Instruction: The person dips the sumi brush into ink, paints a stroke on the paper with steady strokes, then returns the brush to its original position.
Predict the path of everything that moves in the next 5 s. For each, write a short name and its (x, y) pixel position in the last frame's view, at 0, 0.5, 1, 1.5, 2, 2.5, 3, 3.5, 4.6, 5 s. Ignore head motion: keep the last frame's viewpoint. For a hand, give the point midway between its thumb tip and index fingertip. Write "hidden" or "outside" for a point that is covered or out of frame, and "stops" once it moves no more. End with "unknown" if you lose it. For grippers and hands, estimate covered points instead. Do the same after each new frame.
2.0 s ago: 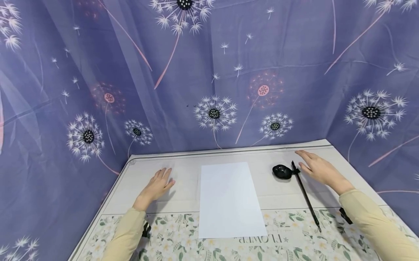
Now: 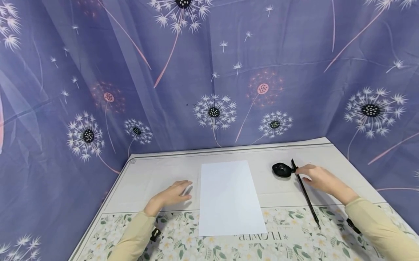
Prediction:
dark sumi calligraphy brush: (306, 194) (306, 194) (306, 194) (306, 194) (306, 194) (304, 194) (301, 193) (297, 190) (285, 174) (283, 169)
left hand: (194, 190) (199, 195) (202, 198) stops
right hand: (302, 176) (303, 180) (303, 183) (303, 187) (304, 189) (302, 188) (299, 188) (296, 183) (290, 171) (285, 168)

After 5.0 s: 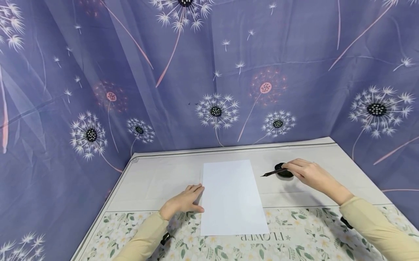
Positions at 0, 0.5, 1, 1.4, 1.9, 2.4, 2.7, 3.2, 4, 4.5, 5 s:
dark sumi calligraphy brush: (285, 169) (292, 161) (302, 149) (298, 153) (299, 154) (300, 152) (303, 152) (302, 156) (304, 154) stops
right hand: (288, 168) (291, 158) (300, 154) (294, 158) (297, 158) (298, 158) stops

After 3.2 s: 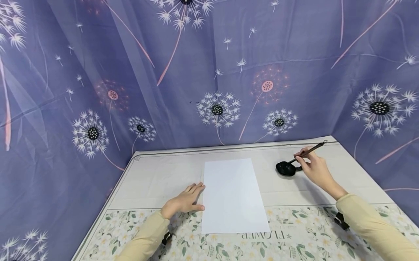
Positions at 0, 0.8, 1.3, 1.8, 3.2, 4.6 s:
dark sumi calligraphy brush: (304, 154) (305, 153) (306, 152) (304, 150) (310, 142) (311, 139)
right hand: (301, 156) (302, 155) (300, 157) (300, 154) (308, 144) (307, 141)

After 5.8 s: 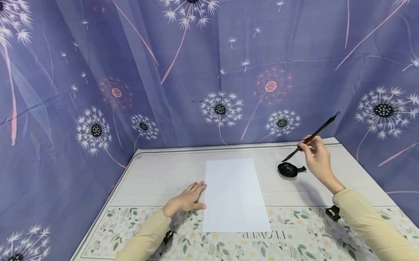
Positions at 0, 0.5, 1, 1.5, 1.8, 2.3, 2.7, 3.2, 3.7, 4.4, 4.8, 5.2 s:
dark sumi calligraphy brush: (310, 138) (305, 139) (301, 138) (300, 139) (298, 138) (295, 137) (293, 138) (290, 138) (287, 139) (282, 140) (278, 142) (276, 143)
right hand: (304, 142) (300, 142) (296, 142) (294, 142) (293, 142) (289, 143) (288, 144) (285, 144) (282, 144) (277, 146) (274, 147) (273, 148)

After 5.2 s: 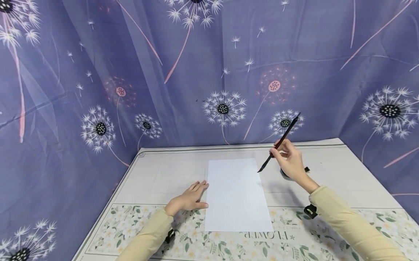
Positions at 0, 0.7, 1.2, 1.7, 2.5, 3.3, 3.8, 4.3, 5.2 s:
dark sumi calligraphy brush: (280, 143) (273, 145) (269, 146) (267, 147) (262, 148) (259, 149) (257, 149) (254, 149) (253, 150)
right hand: (275, 148) (269, 150) (265, 152) (263, 153) (259, 154) (255, 155) (254, 155) (252, 155) (250, 155)

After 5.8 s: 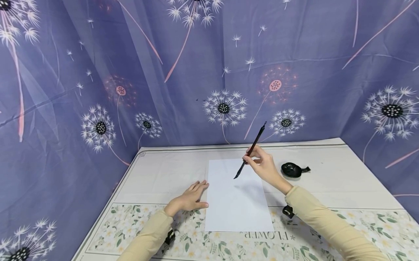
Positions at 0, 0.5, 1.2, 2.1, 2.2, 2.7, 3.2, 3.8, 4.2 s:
dark sumi calligraphy brush: (251, 150) (247, 153) (244, 156) (240, 158) (241, 158) (238, 158) (237, 161) stops
right hand: (248, 156) (244, 158) (241, 162) (238, 164) (238, 164) (235, 164) (233, 166) stops

